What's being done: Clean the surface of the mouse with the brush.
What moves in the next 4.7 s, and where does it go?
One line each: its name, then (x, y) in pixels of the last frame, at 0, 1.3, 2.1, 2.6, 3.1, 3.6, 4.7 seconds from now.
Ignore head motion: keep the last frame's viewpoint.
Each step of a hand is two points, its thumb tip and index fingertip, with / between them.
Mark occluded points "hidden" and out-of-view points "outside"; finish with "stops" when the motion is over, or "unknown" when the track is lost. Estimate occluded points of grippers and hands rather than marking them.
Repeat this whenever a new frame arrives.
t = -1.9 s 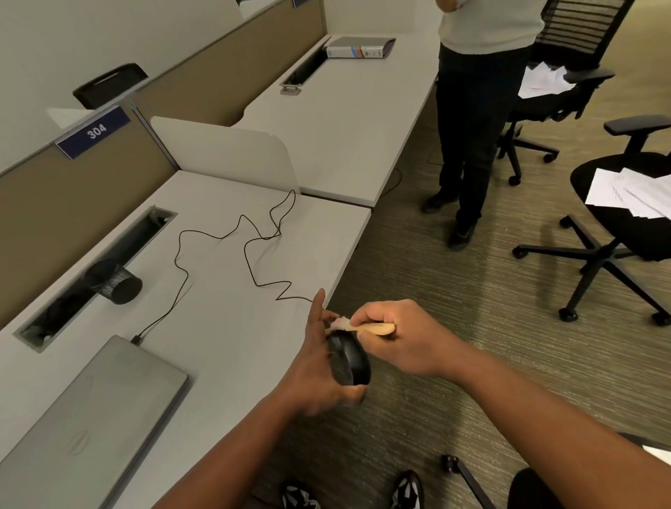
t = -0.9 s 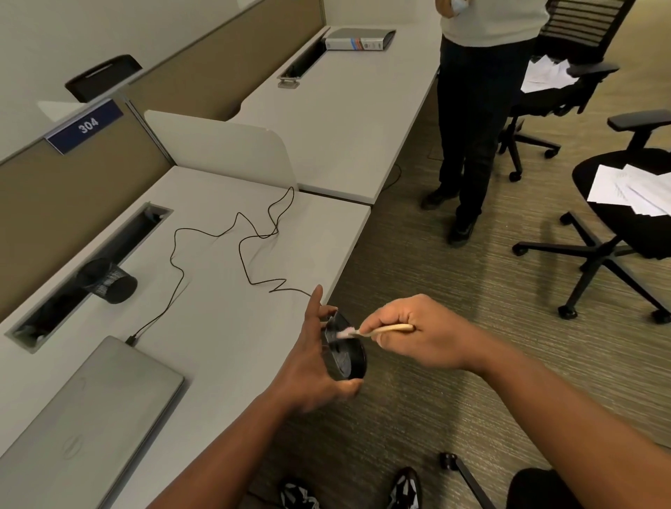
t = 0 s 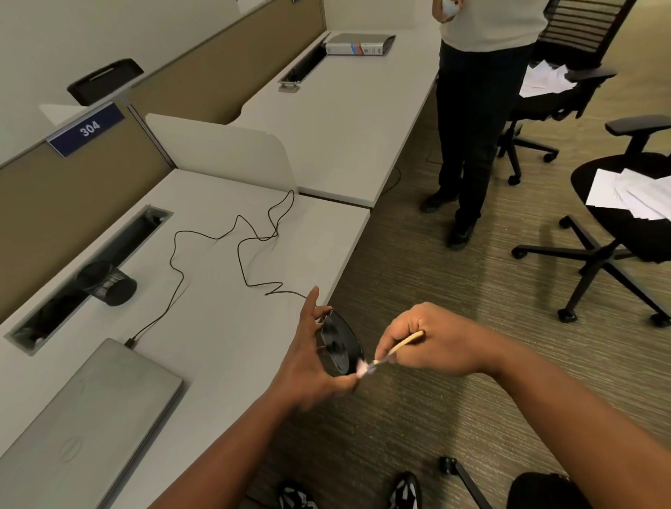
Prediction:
black wired mouse: (340, 344) (352, 342) (353, 332) (348, 331) (349, 333) (355, 341) (358, 351)
small wooden-handled brush: (391, 352) (390, 349) (411, 326) (403, 329) (411, 322) (401, 304) (392, 319)
left hand: (365, 383)/(320, 287) (365, 383)/(355, 312) (368, 368)/(349, 303) (368, 370)/(346, 302) (366, 363)/(343, 303) (368, 386)/(338, 296) (366, 397)/(345, 300)
right hand: (393, 357)/(376, 366) (392, 348)/(378, 349) (410, 329)/(398, 328) (404, 329)/(390, 328) (409, 325)/(397, 325) (397, 308)/(384, 300) (390, 328)/(380, 327)

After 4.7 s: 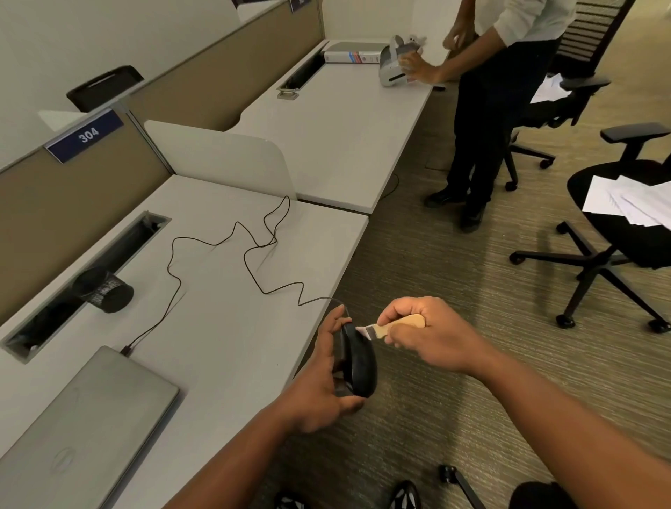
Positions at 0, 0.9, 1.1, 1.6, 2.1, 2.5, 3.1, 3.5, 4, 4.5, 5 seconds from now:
small wooden-handled brush: (391, 327) (397, 345) (393, 316) (395, 330) (396, 336) (395, 317) (395, 309) (401, 322) (391, 319) (386, 324) (395, 327)
right hand: (389, 336)/(379, 336) (394, 337)/(384, 343) (387, 320)/(378, 321) (392, 334)/(381, 331) (387, 342)/(384, 346) (390, 322)/(383, 313) (394, 315)/(386, 312) (397, 324)/(389, 322) (390, 327)/(382, 325) (388, 330)/(380, 328) (395, 332)/(387, 332)

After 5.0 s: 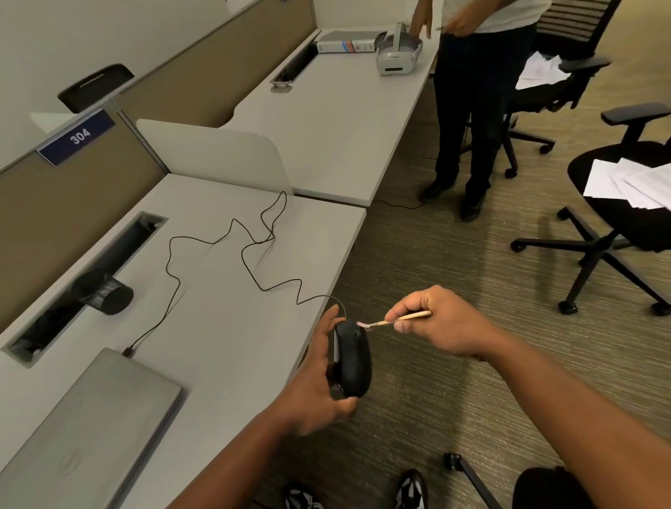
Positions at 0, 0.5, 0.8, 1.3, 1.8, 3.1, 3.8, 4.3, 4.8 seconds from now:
black wired mouse: (351, 359) (351, 360) (353, 362) (353, 360) (353, 361) (352, 360) (350, 354) (348, 345) (350, 341)
small wooden-handled brush: (394, 320) (395, 318) (396, 324) (401, 321) (394, 320) (385, 322) (394, 337) (382, 350) (403, 349)
left hand: (360, 408)/(338, 309) (360, 409)/(338, 309) (362, 411)/(337, 310) (361, 411)/(336, 309) (361, 411)/(336, 309) (362, 409)/(333, 308) (363, 402)/(326, 304) (361, 389)/(324, 296) (368, 385)/(326, 293)
right hand: (394, 325)/(386, 325) (393, 324)/(385, 321) (397, 330)/(389, 329) (400, 327)/(391, 324) (396, 326)/(387, 323) (382, 324)/(378, 327) (394, 345)/(383, 344) (386, 359)/(373, 355) (407, 349)/(396, 347)

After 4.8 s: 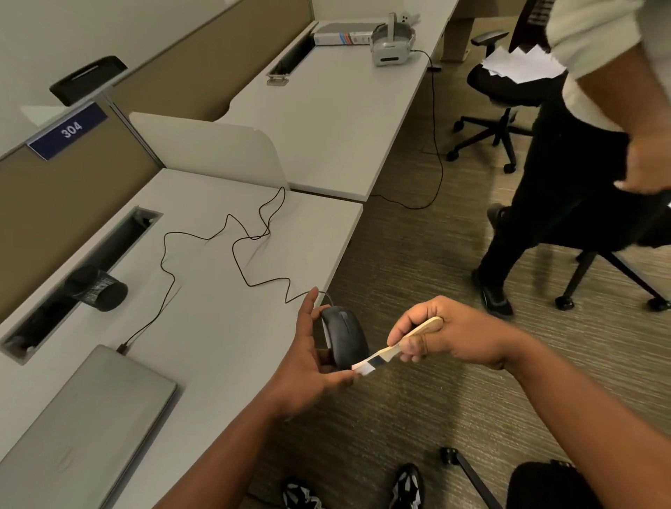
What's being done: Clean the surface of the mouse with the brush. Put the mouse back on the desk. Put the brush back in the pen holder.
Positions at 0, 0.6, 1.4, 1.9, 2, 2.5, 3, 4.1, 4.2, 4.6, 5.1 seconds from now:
black wired mouse: (345, 338) (338, 341) (264, 308) (247, 281) (245, 274) (246, 258) stops
small wooden-handled brush: (398, 346) (377, 301) (295, 288) (265, 262) (260, 254) (258, 238) (258, 238) (242, 228) (223, 229) (137, 255) (69, 269)
left hand: (363, 382)/(321, 289) (349, 382)/(309, 287) (289, 339)/(235, 273) (268, 311)/(211, 259) (258, 302)/(216, 258) (239, 283)/(229, 261) (239, 278)/(232, 262) (220, 297)/(214, 279) (205, 308)/(200, 292) (150, 354)/(120, 345) (129, 382)/(99, 362)
right hand: (402, 346)/(391, 344) (374, 304)/(370, 305) (264, 314)/(288, 288) (244, 302)/(254, 265) (246, 296)/(250, 261) (249, 274)/(252, 249) (248, 272)/(253, 249) (233, 231)/(237, 233) (217, 231)/(220, 233) (144, 256)/(142, 255) (68, 271)/(74, 271)

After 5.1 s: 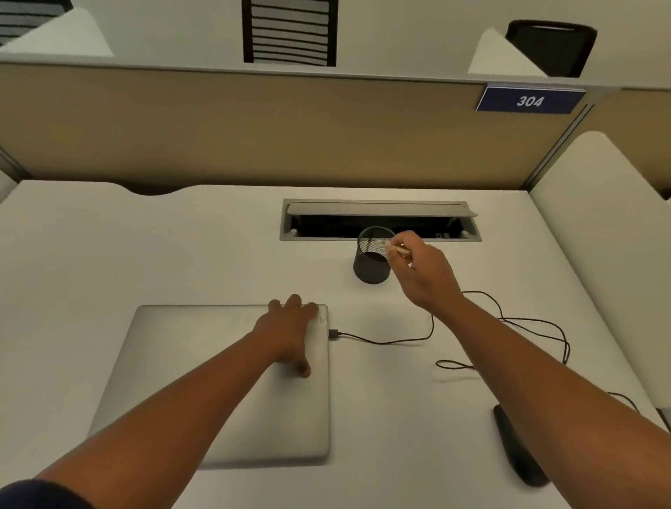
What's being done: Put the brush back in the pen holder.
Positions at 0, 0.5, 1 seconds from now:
small wooden-handled brush: (391, 247) (375, 250) (372, 255)
right hand: (389, 247)/(389, 247) (373, 251)/(378, 247) (367, 273)/(376, 249)

